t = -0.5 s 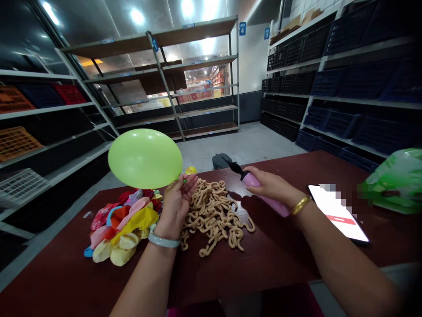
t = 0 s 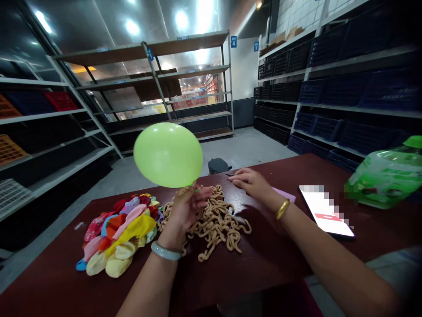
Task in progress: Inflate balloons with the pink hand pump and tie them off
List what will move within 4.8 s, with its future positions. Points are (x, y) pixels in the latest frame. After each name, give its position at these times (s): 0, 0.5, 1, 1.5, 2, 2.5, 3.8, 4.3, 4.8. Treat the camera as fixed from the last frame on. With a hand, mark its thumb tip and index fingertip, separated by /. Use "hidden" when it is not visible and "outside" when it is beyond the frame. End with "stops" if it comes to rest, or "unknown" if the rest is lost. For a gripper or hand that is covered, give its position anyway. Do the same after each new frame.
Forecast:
green balloon: (168, 156) (195, 148) (187, 141) (182, 144) (177, 144) (177, 139) (176, 155) (175, 150) (194, 148)
pink hand pump: (278, 193) (254, 200) stops
tangled tan rope: (214, 220) (214, 220) (214, 220) (214, 220) (214, 220) (207, 220) (200, 225) (198, 225) (202, 226)
left hand: (199, 184)/(200, 189) (210, 194)/(207, 203) (201, 185)/(203, 193) (197, 183)/(201, 192) (199, 188)/(201, 192) (172, 180)/(170, 183) (187, 183)/(187, 188) (185, 185)/(181, 188) (192, 182)/(187, 183)
right hand: (233, 183)/(229, 180) (208, 190)/(207, 199) (196, 180)/(202, 187) unknown

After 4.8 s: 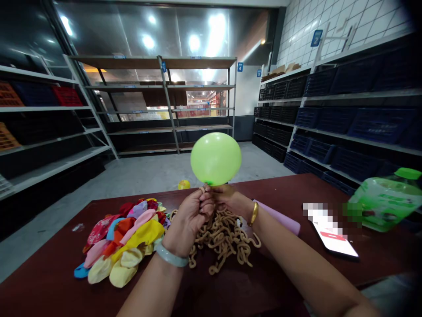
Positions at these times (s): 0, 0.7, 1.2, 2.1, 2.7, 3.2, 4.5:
green balloon: (216, 158) (217, 157) (208, 166) (211, 166) (212, 158) (211, 163) (209, 162)
left hand: (211, 190)/(207, 191) (216, 194)/(215, 197) (214, 196)/(218, 201) (217, 197)/(219, 201) (217, 195)/(219, 200) (216, 197)/(218, 200) (219, 198)/(221, 201)

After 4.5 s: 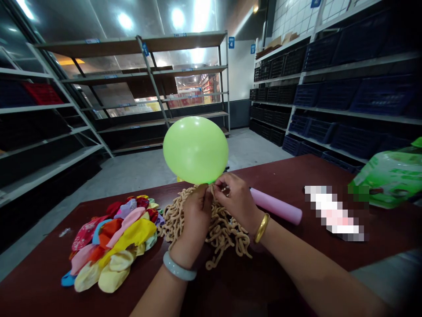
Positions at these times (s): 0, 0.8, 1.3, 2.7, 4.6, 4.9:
green balloon: (196, 151) (191, 147) (193, 149) (191, 155) hidden (171, 173)
yellow balloon with brown print: (136, 233) (136, 233) (136, 233) (136, 233) (147, 189) (186, 175)
left hand: (210, 191)/(214, 193) (208, 191)/(213, 192) (211, 192)/(214, 193) (216, 188)/(218, 198) (157, 195)/(151, 183) (160, 177)/(188, 176)
right hand: (215, 187)/(216, 189) (214, 189)/(209, 189) (212, 188)/(215, 188) (222, 172)/(223, 178) unknown

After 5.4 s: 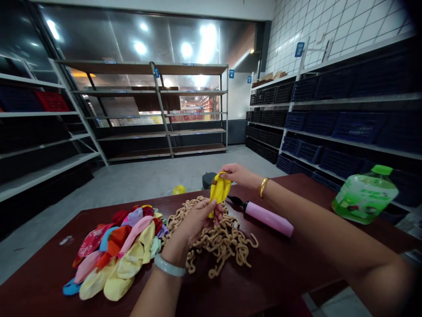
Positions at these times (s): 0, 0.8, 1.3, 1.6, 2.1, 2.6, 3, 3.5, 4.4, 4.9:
pink hand pump: (264, 217) (227, 200) (224, 206) (226, 207) (230, 208) (225, 209) (227, 206) (232, 205) (230, 206) (227, 207)
yellow balloon with brown print: (220, 189) (170, 195) (178, 194) (187, 194) (191, 194) (179, 194) (139, 191) (149, 197) (148, 190) (174, 189)
left hand: (218, 200)/(222, 211) (169, 190)/(173, 186) (179, 189)/(184, 187) (193, 190)/(196, 189) (202, 191)/(204, 190) (189, 189)/(192, 193) (158, 187)/(161, 189) (162, 190)/(163, 187) (176, 188)/(174, 188) (197, 194)/(201, 195)
right hand: (218, 176)/(218, 179) (229, 208)/(225, 189) (224, 214)/(219, 196) (226, 217)/(222, 198) (226, 220)/(218, 201) (222, 223)/(216, 197) (230, 216)/(221, 195) (234, 214)/(225, 194) (233, 217)/(224, 197) (226, 220)/(218, 197)

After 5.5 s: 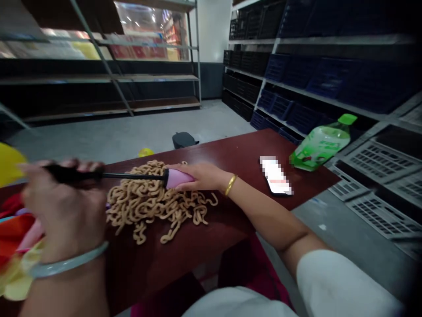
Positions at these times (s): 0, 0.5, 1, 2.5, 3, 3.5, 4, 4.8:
pink hand pump: (171, 179) (181, 174) stops
yellow balloon with brown print: (5, 161) (103, 159) (16, 157) (63, 149) outside (68, 158) outside outside
right hand: (177, 191)/(167, 167) (180, 186)/(186, 167) (177, 190)/(182, 170) (178, 190)/(179, 171) (184, 189)/(187, 176) (179, 190)/(182, 173) (188, 187)/(189, 176) (184, 192)/(183, 180)

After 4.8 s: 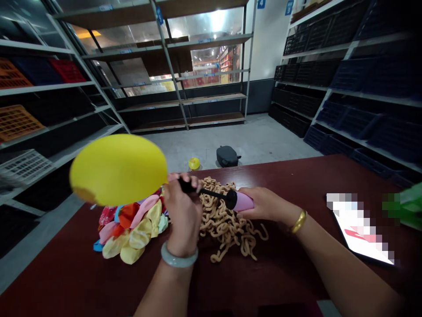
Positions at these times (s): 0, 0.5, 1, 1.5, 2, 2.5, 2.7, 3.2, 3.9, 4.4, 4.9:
yellow balloon with brown print: (119, 170) (155, 167) (116, 165) (159, 169) (107, 178) (158, 176) (157, 172) (107, 172) (112, 171) (156, 175) (108, 169)
left hand: (174, 174)/(180, 179) (198, 177)/(203, 183) (172, 172)/(176, 178) (202, 179)/(206, 185) (163, 174)/(169, 179) (199, 183)/(207, 189) (203, 182)/(209, 189) (170, 176)/(174, 181) (172, 174)/(177, 179) (201, 181)/(205, 185) (171, 173)/(175, 178)
right hand: (238, 216)/(236, 202) (236, 215)/(235, 200) (241, 218)/(236, 206) (237, 215)/(236, 200) (240, 215)/(239, 200) (238, 213)/(237, 199) (235, 214)/(233, 197) (243, 214)/(245, 202) (241, 216)/(237, 203) (240, 215)/(239, 202) (243, 217)/(237, 206)

